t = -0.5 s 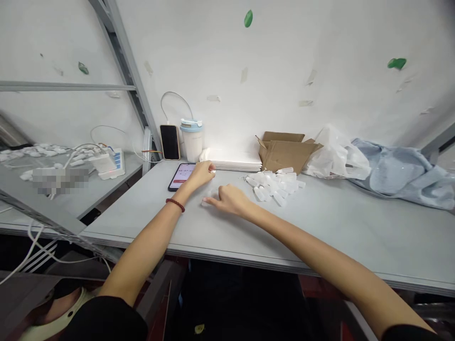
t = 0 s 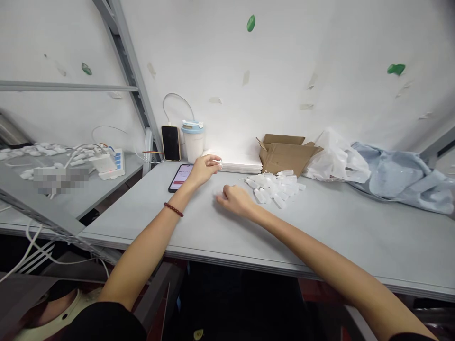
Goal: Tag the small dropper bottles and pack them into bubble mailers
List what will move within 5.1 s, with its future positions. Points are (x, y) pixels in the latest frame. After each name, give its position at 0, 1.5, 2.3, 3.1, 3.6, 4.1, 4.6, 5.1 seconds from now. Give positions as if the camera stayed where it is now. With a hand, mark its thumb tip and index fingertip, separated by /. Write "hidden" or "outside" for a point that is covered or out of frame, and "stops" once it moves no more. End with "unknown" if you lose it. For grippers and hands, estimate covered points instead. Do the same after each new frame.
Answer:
small translucent dropper bottle: (216, 197) (243, 184) (240, 187) (242, 184) (245, 184) (247, 181) (246, 186) (244, 182)
left hand: (223, 167)/(222, 161) (244, 181)/(242, 180) (244, 183)/(240, 191) (244, 176)/(238, 190) (247, 176)/(241, 190) (248, 175)/(241, 188) (244, 182)/(242, 189) (245, 177)/(241, 190)
right hand: (219, 197)/(224, 199) (242, 188)/(241, 182) (242, 191)/(240, 186) (244, 184)/(243, 184) (247, 178)/(249, 182) (249, 175)/(252, 181) (246, 176)/(250, 182) (245, 179)/(248, 182)

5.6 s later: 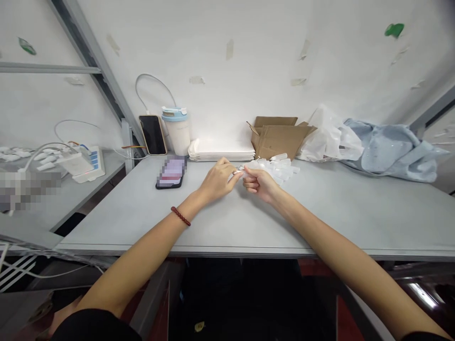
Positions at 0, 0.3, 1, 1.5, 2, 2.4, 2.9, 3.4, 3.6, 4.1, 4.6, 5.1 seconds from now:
left hand: (242, 173)/(239, 179) (234, 168)/(232, 175) (227, 154)/(225, 166) (229, 159)/(228, 168) (231, 159)/(230, 169) (229, 160)/(230, 170) (230, 164)/(229, 174) (230, 161)/(227, 173) (229, 161)/(227, 170) (229, 161)/(225, 170) (234, 169)/(229, 176) (234, 169)/(230, 176)
right hand: (241, 165)/(250, 174) (241, 164)/(247, 172) (245, 166)/(244, 163) (246, 167)/(245, 162) (246, 167)/(244, 162) (245, 167)/(244, 164) (242, 170)/(242, 168) (242, 172)/(242, 168) (243, 170)/(244, 167) (243, 170)/(243, 165) (243, 176)/(243, 173) (242, 176)/(243, 174)

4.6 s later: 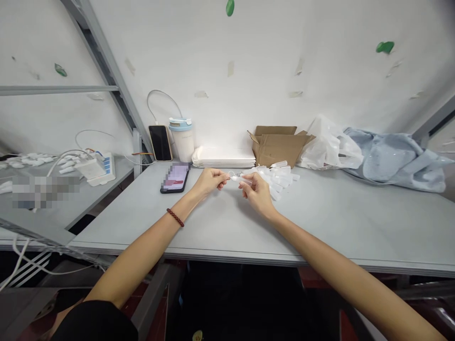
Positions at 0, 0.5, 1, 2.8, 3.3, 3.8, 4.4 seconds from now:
small translucent dropper bottle: (237, 179) (238, 179) (237, 175) hidden (212, 181) (210, 180) hidden
right hand: (242, 182)/(243, 179) (241, 182)/(242, 181) (239, 178)/(242, 176) (248, 175)/(246, 178) (254, 179)/(254, 180) (242, 185)/(243, 181) (245, 182)/(240, 179)

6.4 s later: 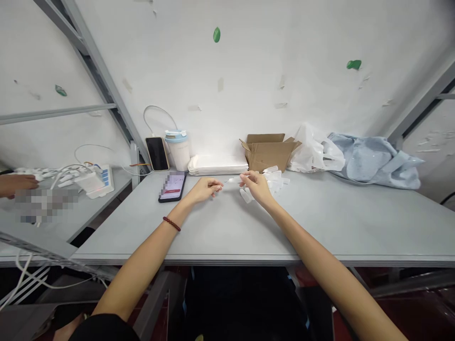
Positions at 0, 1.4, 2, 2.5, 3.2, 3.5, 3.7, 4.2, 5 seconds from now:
right hand: (241, 175)/(240, 178) (242, 175)/(240, 181) (243, 174)/(242, 182) (243, 174)/(242, 182) (240, 172)/(245, 185) (240, 172)/(244, 184) (240, 173)/(244, 185) (241, 173)/(245, 186) (237, 179)/(240, 190)

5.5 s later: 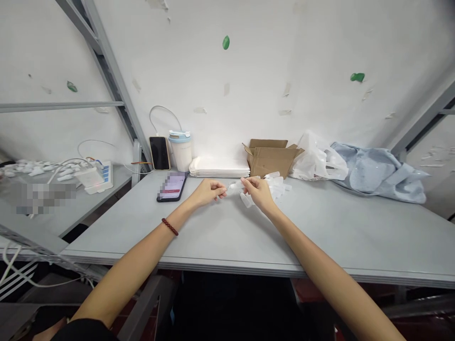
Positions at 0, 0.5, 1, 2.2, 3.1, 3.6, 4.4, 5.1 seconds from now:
small translucent dropper bottle: hidden hidden hidden (241, 195) (231, 191) (230, 187) (229, 188) (230, 191)
left hand: (229, 190)/(226, 194) (228, 192)/(227, 196) (228, 187)/(227, 193) (210, 189)/(206, 183) (219, 184)/(220, 182) (217, 184)/(219, 184) (223, 185)/(222, 188) (225, 189)/(224, 192)
right hand: (241, 178)/(243, 189) (240, 181)/(244, 194) (242, 178)/(242, 188) (242, 199)/(243, 195) (231, 194)/(231, 194) (232, 189)/(228, 192) (233, 188)/(229, 195) (235, 187)/(232, 194)

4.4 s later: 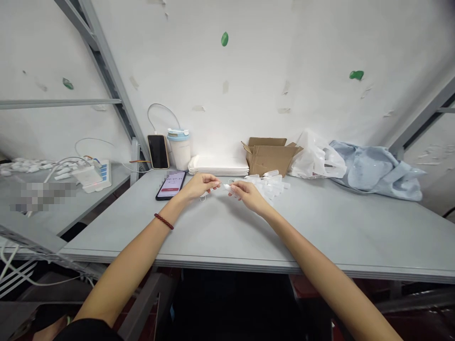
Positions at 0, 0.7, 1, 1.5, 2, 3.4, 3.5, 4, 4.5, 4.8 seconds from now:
small translucent dropper bottle: (227, 187) (229, 190) (228, 192) (228, 189) (228, 188) (221, 191) (221, 190) (216, 188) hidden hidden
left hand: (222, 183)/(221, 186) (223, 188)/(223, 191) (224, 191)/(225, 194) (224, 189)/(225, 192) (225, 189)/(223, 191) (219, 194)/(218, 196) (217, 193)/(217, 194) (211, 189)/(212, 190) (223, 180)/(223, 187) (224, 182)/(223, 186)
right hand: (232, 186)/(228, 193) (234, 186)/(231, 192) (234, 188)/(231, 190) (232, 185)/(231, 188) (232, 183)/(232, 187) (242, 185)/(237, 181) (244, 181)/(238, 177) (250, 174)/(246, 171) (245, 175)/(241, 173) (243, 175)/(241, 175)

